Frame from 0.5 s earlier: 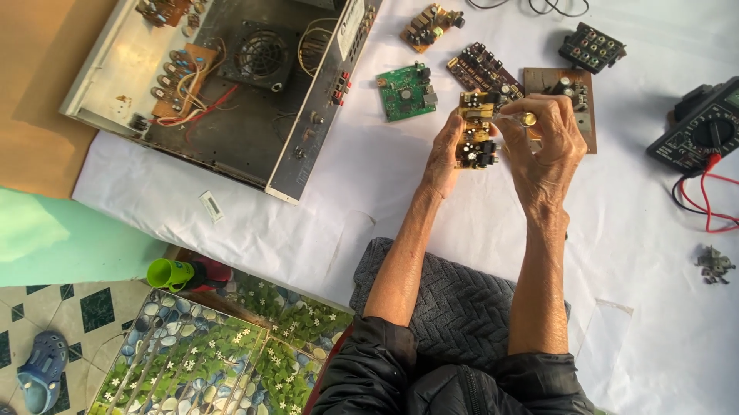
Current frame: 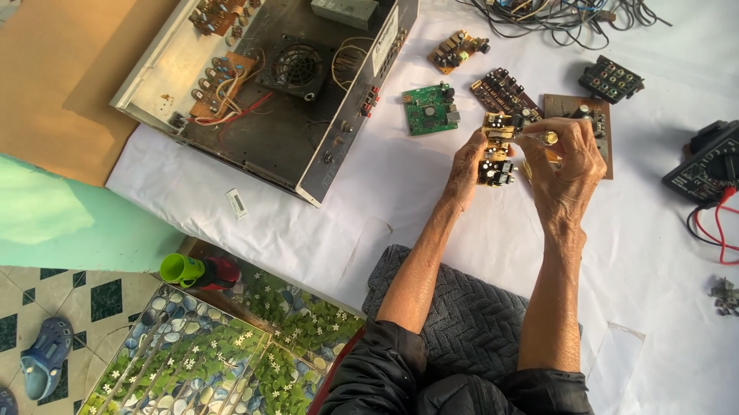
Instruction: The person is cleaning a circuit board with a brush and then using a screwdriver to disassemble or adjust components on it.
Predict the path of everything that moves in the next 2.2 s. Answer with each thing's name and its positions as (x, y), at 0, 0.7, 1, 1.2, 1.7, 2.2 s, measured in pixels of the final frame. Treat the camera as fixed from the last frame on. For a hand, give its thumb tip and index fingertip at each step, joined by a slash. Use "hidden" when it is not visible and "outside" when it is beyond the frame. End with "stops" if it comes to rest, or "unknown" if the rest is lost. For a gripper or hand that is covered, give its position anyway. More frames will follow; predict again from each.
clear-handled screwdriver with gold cap: (532, 138) (549, 137) (549, 137) (547, 137) (543, 138) (541, 138)
right hand: (523, 133)/(529, 129) (540, 131)/(547, 127) (539, 131)/(547, 128) (536, 132)/(543, 130) (533, 139)/(540, 133) (531, 140)/(537, 132)

